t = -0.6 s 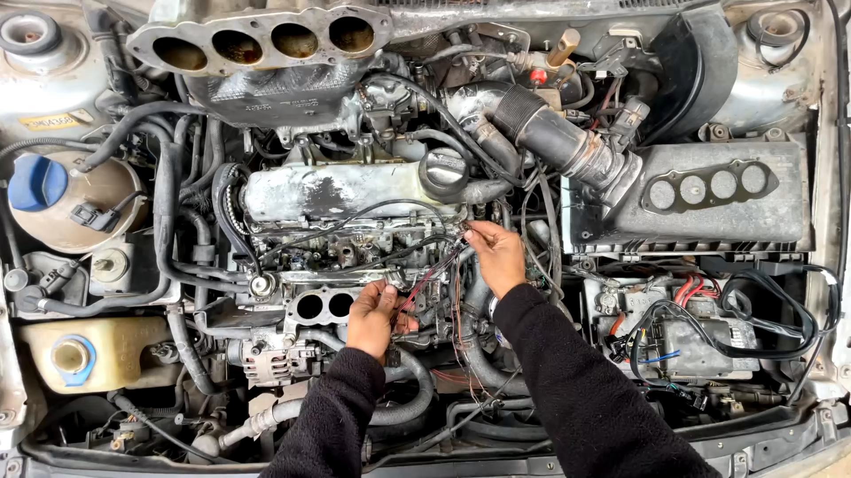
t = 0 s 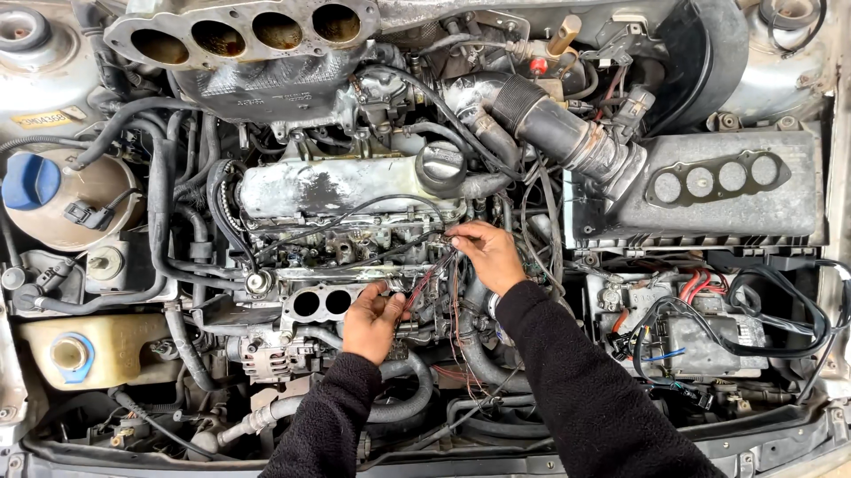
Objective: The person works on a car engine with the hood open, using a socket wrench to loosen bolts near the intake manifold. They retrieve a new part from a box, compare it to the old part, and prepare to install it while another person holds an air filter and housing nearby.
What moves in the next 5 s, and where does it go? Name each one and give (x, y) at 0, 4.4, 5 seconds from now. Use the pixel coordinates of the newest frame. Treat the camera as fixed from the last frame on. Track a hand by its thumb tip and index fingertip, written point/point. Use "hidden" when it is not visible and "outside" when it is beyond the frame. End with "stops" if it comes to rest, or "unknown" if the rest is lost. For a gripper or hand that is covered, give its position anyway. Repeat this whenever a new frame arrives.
metal fuel rail: (339, 275) (362, 204) (366, 209)
red and black wiring harness: (429, 275) (467, 206) (467, 206)
left hand: (400, 298)/(392, 286) (262, 217)/(234, 198) (267, 220)/(240, 205)
right hand: (454, 241)/(448, 234) (524, 372)/(534, 358) (477, 300)/(486, 283)

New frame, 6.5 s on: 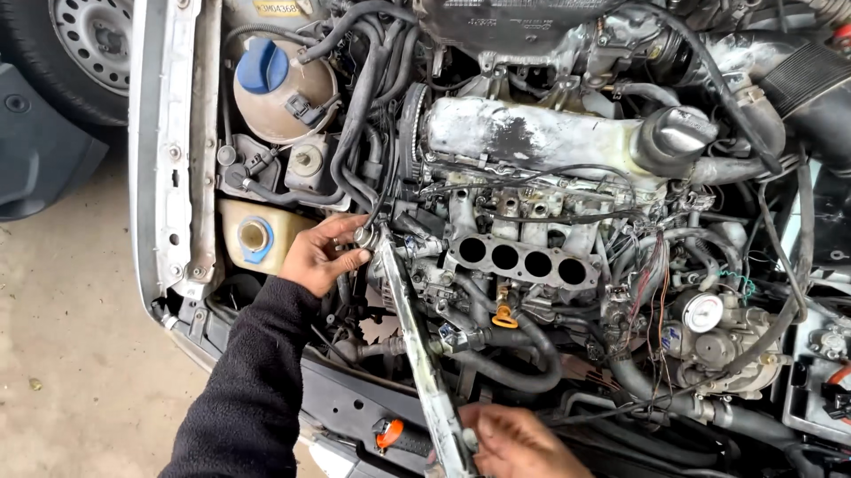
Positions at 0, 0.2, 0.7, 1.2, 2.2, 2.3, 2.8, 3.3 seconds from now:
metal fuel rail: (419, 352) (403, 363) (328, 368) (311, 371) (309, 367) (310, 367) (312, 362) (318, 367)
old dark fuel injector: hidden hidden (381, 355) (345, 388) (333, 394) (336, 396) (340, 392) (347, 388)
left hand: (367, 257)/(368, 219) (364, 257)/(365, 220) (355, 255)/(361, 222) (291, 415)/(284, 355) (297, 453)/(287, 399) (300, 453)/(289, 399) (306, 452)/(293, 399) (309, 445)/(302, 392)
right hand: (485, 424)/(458, 416) (453, 437)/(417, 423) (341, 454)/(305, 440) (299, 466)/(274, 458) (371, 302)/(370, 295) (371, 303)/(369, 294) (369, 304)/(374, 285) (345, 412)/(349, 393)

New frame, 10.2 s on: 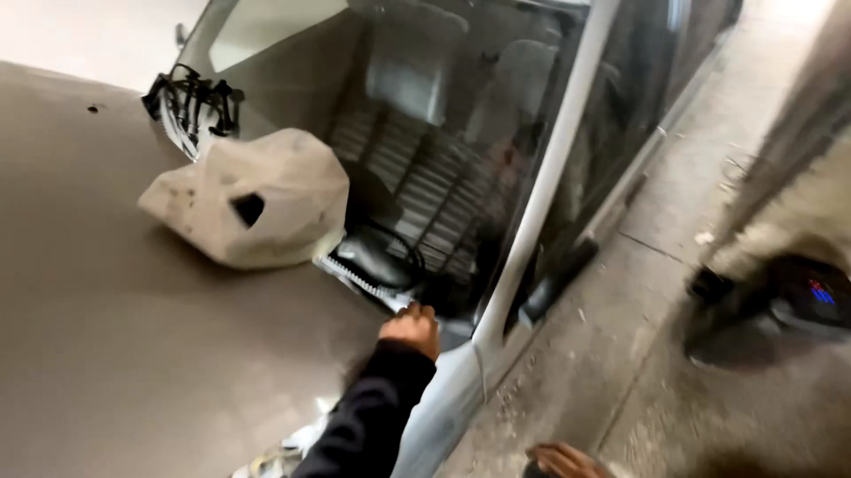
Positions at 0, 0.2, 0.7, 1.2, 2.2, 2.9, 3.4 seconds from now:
white plastic bag: (253, 199) (253, 199) (253, 199) (262, 147) (274, 144) (178, 46) hidden
small black and white box: hidden hidden hidden (250, 161) hidden (281, 105) (490, 258)
left hand: (428, 322)/(426, 318) (400, 296)/(396, 292) (237, 204)/(252, 198) (225, 142)/(227, 147) (221, 90)/(221, 98) (208, 92)/(202, 81) unknown
right hand: outside/(541, 467) (464, 354)/(458, 332) (236, 138)/(237, 97) (273, 163)/(275, 155) (286, 144)/(279, 145) (317, 112)/(305, 99) (502, 222)/(501, 209)

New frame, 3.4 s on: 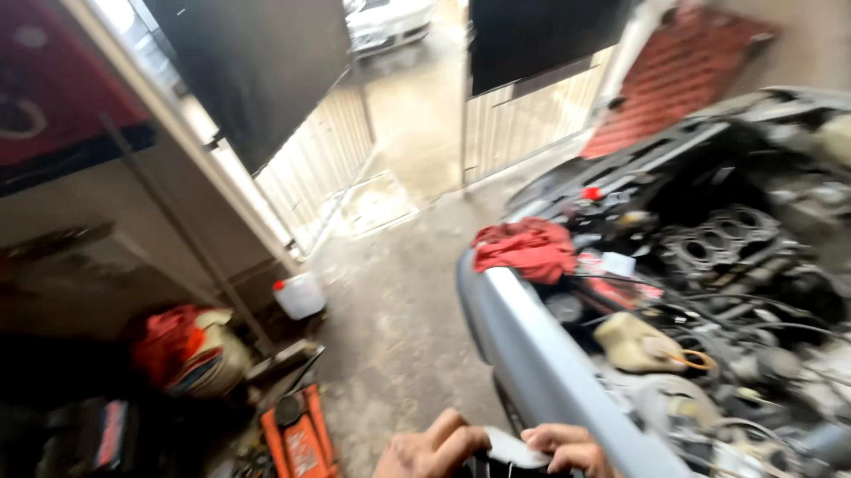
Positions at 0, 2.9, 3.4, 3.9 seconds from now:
small black and white box: (505, 458) hidden hidden outside

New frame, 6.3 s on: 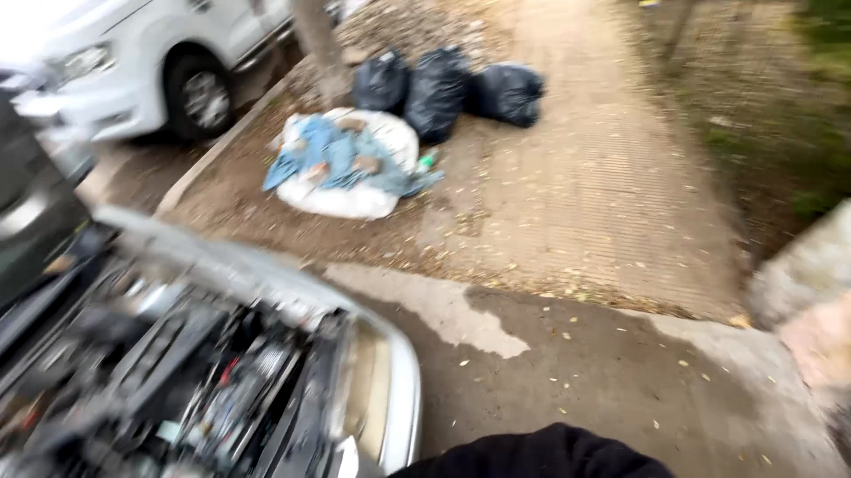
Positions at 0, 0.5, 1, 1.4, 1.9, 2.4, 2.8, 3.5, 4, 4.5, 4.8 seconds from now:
old dark fuel injector: hidden hidden hidden hidden hidden (273, 456) outside outside outside outside outside
small black and white box: hidden outside outside outside (280, 401) (242, 381) stops
bubble wrap pouch: hidden outside outside outside (418, 447) (334, 420) outside outside outside (291, 438) (291, 423)

